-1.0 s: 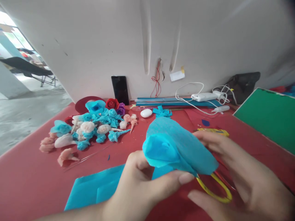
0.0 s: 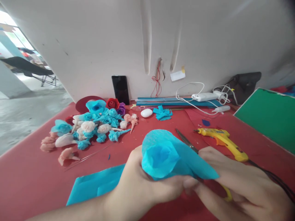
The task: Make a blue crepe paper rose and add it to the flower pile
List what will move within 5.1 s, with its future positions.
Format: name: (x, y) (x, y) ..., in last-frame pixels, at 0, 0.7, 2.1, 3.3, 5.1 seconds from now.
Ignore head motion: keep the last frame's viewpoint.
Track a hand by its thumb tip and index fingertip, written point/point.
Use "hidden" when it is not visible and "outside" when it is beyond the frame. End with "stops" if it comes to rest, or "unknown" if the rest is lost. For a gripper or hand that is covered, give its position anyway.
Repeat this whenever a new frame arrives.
blue crepe paper rose: (170, 156) (167, 157) (177, 157) (178, 153) (209, 178)
left hand: (199, 181)/(204, 176) (196, 181)/(193, 184) (194, 177)/(189, 162) (171, 164)/(154, 154) unknown
right hand: (197, 171)/(198, 192) (196, 174)/(201, 194) (195, 165)/(191, 178) (186, 171)/(191, 204) (186, 166)/(178, 170)

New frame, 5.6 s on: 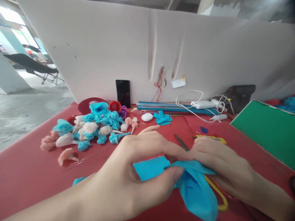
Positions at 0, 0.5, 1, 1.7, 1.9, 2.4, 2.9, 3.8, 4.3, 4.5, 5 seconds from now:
blue crepe paper rose: (196, 184) (187, 183) (185, 178) (186, 192) (187, 190) (177, 152) (166, 142) (167, 146) (162, 156) (163, 163) (170, 153)
left hand: (176, 168)/(194, 164) (184, 168)/(195, 171) (181, 159)/(188, 155) (183, 151)/(196, 176) (169, 139)/(201, 158) (184, 166)/(193, 185) (184, 153)/(180, 159) (187, 166)/(184, 173) (184, 171)/(184, 191) (201, 177)/(187, 183) (194, 172)/(190, 182)
right hand: (200, 165)/(184, 162) (210, 166)/(190, 162) (207, 164)/(188, 163) (202, 173)/(188, 182) (192, 173)/(183, 175) (184, 168)/(195, 193) (181, 167)/(181, 195) (185, 174)/(186, 209) (178, 178)/(173, 186) (184, 178)/(182, 190) (186, 174)/(192, 197)

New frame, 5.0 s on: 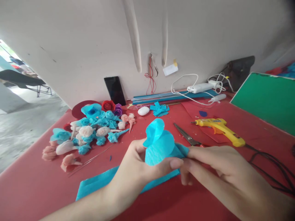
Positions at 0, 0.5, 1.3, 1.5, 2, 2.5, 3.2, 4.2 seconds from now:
blue crepe paper rose: (161, 144) (160, 143) (157, 138) (157, 139) (157, 138) (157, 139) (158, 148) hidden
left hand: (184, 160)/(183, 170) (182, 157)/(177, 172) (176, 153)/(171, 163) (179, 152)/(171, 165) (180, 153)/(168, 169) (176, 150)/(167, 168) (178, 158)/(180, 175) (166, 145)/(179, 154)
right hand: (179, 162)/(188, 184) (177, 165)/(188, 185) (180, 159)/(201, 186) (179, 162)/(198, 187) (179, 156)/(185, 178) (176, 165)/(188, 184) (178, 158)/(183, 179) unknown

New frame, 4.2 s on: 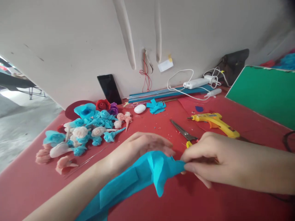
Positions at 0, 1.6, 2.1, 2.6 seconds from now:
thin wire stem: hidden (200, 138) (195, 139) (194, 136)
left hand: (160, 142)/(173, 150) (168, 150)/(168, 149) stops

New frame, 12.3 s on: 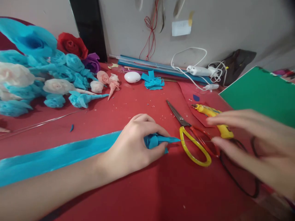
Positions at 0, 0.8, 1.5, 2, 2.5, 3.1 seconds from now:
left hand: (165, 141)/(169, 141) (164, 147)/(173, 145) stops
right hand: (218, 132)/(211, 122) (181, 141)/(177, 146) (184, 140)/(177, 146) (182, 142)/(177, 148) (188, 140)/(176, 146) (191, 141)/(174, 146)

